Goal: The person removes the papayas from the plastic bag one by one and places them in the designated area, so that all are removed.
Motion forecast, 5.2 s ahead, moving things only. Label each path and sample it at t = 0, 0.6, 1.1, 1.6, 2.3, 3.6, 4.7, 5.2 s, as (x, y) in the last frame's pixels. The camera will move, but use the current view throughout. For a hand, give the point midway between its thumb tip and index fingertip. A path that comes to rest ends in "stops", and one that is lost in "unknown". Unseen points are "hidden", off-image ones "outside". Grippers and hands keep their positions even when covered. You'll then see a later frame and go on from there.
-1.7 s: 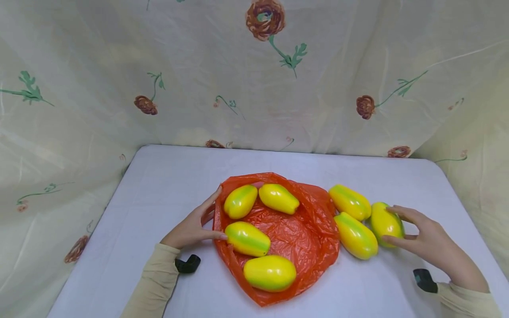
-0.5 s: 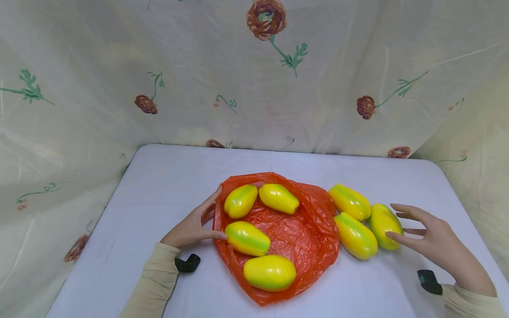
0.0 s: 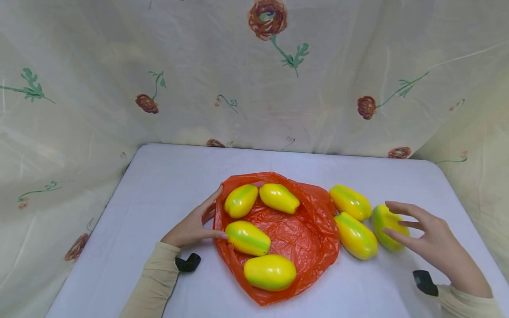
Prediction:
yellow-green papaya: (270, 273) (270, 273) (270, 273) (270, 273) (270, 273) (271, 274) (286, 254) (296, 241)
right hand: (379, 214) (359, 219) (333, 228) (305, 240) (281, 259) (275, 269) (292, 249) (301, 236)

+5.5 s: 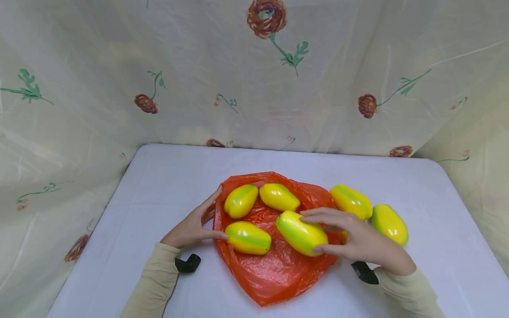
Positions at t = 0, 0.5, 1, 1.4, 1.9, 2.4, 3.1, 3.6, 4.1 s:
yellow-green papaya: (302, 233) (317, 217) (333, 205) (350, 195) (364, 185) (376, 183) (377, 183) (376, 185) (371, 187)
right hand: (308, 230) (324, 214) (339, 203) (356, 193) (369, 183) (379, 182) (377, 180) (374, 181) (367, 183)

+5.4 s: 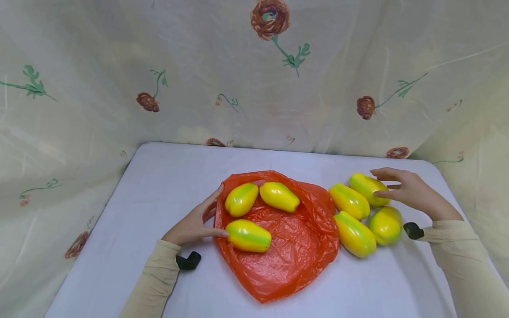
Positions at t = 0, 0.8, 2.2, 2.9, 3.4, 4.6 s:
right hand: (367, 182) (370, 178) (331, 188) (305, 200) (291, 210) (259, 230)

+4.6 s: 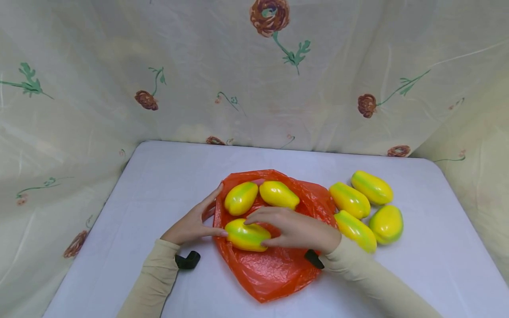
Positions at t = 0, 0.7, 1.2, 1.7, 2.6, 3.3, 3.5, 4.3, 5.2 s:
yellow-green papaya: (248, 235) (247, 237) (247, 238) (246, 238) (248, 239) (258, 229) (263, 223) (279, 212) (305, 199)
right hand: (259, 230) (253, 231) (251, 232) (251, 232) (252, 233) (262, 224) (268, 219) (283, 208) (310, 195)

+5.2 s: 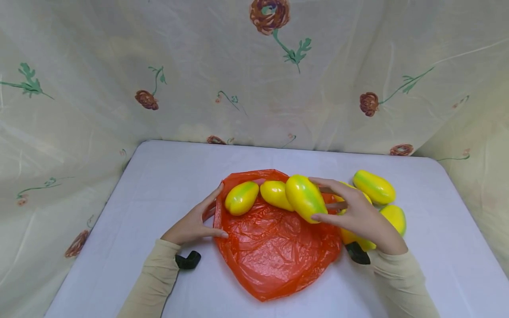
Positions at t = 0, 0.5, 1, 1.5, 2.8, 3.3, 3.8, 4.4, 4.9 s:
yellow-green papaya: (306, 199) (319, 195) (335, 191) (358, 185) (408, 182) (415, 187) (413, 192) (409, 198) (408, 198)
right hand: (311, 195) (325, 191) (340, 188) (363, 182) (411, 181) (415, 183) (411, 186) (409, 190) (408, 190)

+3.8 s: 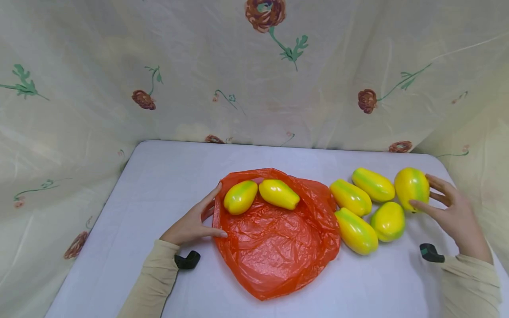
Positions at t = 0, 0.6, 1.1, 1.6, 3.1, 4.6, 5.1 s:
right hand: (411, 183) (408, 187) (407, 187) (408, 188) (412, 181) (351, 188) (327, 190)

